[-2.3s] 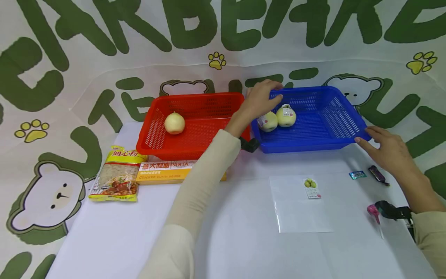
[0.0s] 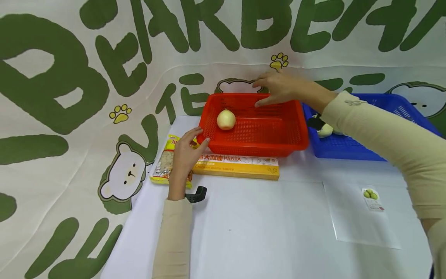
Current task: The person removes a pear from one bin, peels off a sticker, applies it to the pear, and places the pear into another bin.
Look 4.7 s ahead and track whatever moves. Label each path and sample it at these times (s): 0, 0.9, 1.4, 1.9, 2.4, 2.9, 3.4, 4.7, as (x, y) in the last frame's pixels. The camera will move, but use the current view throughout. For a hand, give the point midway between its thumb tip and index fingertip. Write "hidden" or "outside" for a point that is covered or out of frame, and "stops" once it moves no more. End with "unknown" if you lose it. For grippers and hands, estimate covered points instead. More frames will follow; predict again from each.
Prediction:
pale yellow pear: (226, 119) (225, 119) (247, 108) (289, 154) (295, 201) (295, 201) hidden (297, 208)
white sticker with pear picture: (373, 199) (373, 199) (373, 199) (373, 199) (373, 199) (373, 199) (373, 199) (389, 189)
left hand: (201, 135) (201, 134) (201, 135) (201, 135) (202, 134) (212, 133) (340, 196) (368, 211)
right hand: (252, 97) (220, 119) (244, 110) (288, 158) (294, 205) (293, 205) (332, 204) (401, 186)

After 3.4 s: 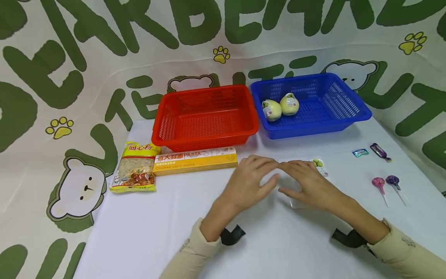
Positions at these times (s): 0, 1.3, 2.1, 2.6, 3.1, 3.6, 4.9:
white sticker with pear picture: (320, 167) (324, 159) (271, 172) (245, 180) stops
left hand: (276, 171) (312, 181) (263, 171) (237, 181) (237, 182) (242, 186) (241, 190)
right hand: (277, 180) (331, 154) (276, 166) (250, 177) (249, 183) (249, 189) (248, 192)

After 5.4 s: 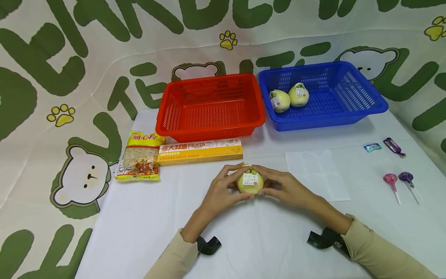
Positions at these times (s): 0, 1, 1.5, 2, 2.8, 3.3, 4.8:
pale yellow pear: (250, 182) (249, 180) (250, 180) (249, 179) (249, 180) (248, 179) (289, 121)
white sticker with pear picture: (251, 177) (249, 177) (251, 174) (249, 174) (249, 176) (249, 175) (290, 116)
left hand: (247, 184) (247, 185) (244, 175) (244, 180) (243, 181) (243, 177) (283, 120)
right hand: (253, 182) (253, 185) (252, 170) (248, 172) (249, 176) (249, 178) (375, 105)

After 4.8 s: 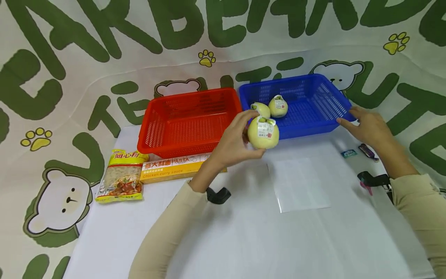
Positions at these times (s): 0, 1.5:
pale yellow pear: (263, 133) (294, 106)
white sticker with pear picture: (265, 128) (297, 102)
left hand: (259, 132) (294, 100)

